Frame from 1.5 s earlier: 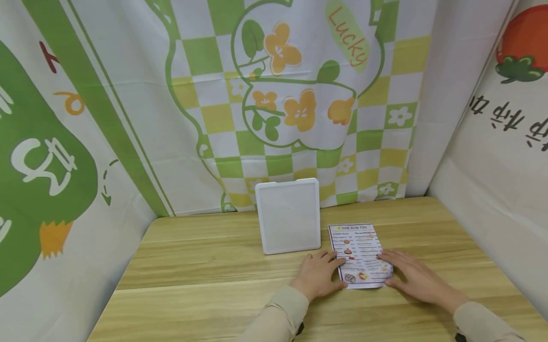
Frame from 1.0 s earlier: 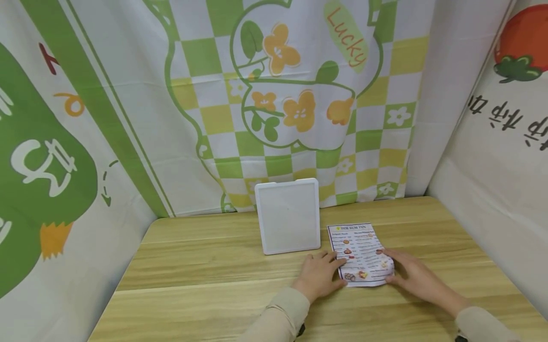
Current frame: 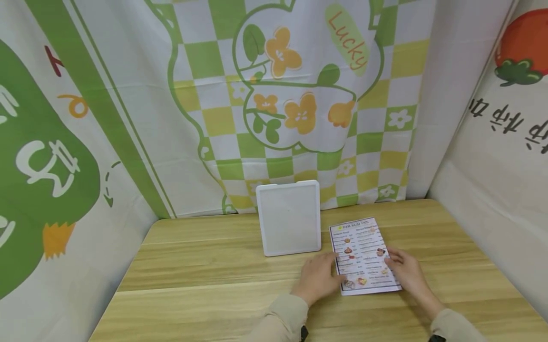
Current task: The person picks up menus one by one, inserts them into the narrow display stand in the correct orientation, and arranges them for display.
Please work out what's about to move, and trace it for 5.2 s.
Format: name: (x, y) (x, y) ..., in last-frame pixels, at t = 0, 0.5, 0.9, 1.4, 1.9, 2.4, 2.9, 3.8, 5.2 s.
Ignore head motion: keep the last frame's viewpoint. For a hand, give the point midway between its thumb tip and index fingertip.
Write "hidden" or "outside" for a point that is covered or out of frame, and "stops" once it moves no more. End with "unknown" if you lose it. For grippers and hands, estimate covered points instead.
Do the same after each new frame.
printed dim sum menu sheet: (364, 256) (365, 254) (363, 254) (359, 254) (349, 252) (333, 247) (320, 240) (302, 215) (290, 177)
left hand: (333, 262) (330, 256) (330, 254) (323, 251) (313, 249) (298, 248) (285, 245) (269, 226) (258, 188)
right hand: (376, 252) (380, 253) (380, 255) (377, 256) (367, 256) (351, 250) (339, 240) (323, 218) (311, 180)

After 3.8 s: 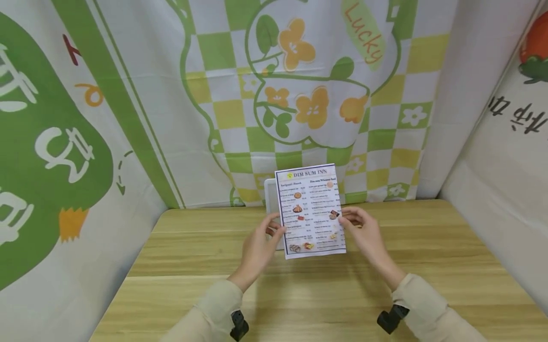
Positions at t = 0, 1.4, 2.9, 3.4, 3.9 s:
printed dim sum menu sheet: (310, 211) (299, 172) (293, 134) (290, 132) (289, 133)
left hand: (277, 220) (267, 182) (261, 149) (257, 147) (257, 148)
right hand: (331, 214) (320, 176) (315, 143) (311, 141) (311, 141)

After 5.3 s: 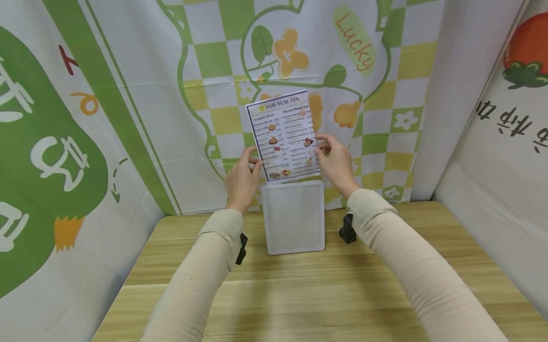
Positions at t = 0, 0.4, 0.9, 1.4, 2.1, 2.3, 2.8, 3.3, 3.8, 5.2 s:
printed dim sum menu sheet: (283, 137) (282, 140) (282, 146) (284, 153) (291, 164) (290, 168) (290, 176) (289, 179) (291, 188) (292, 201)
left hand: (253, 154) (251, 156) (252, 162) (255, 167) (259, 175) (258, 174) stops
right hand: (307, 144) (305, 147) (304, 152) (306, 160) (308, 159) (308, 162) (307, 168) stops

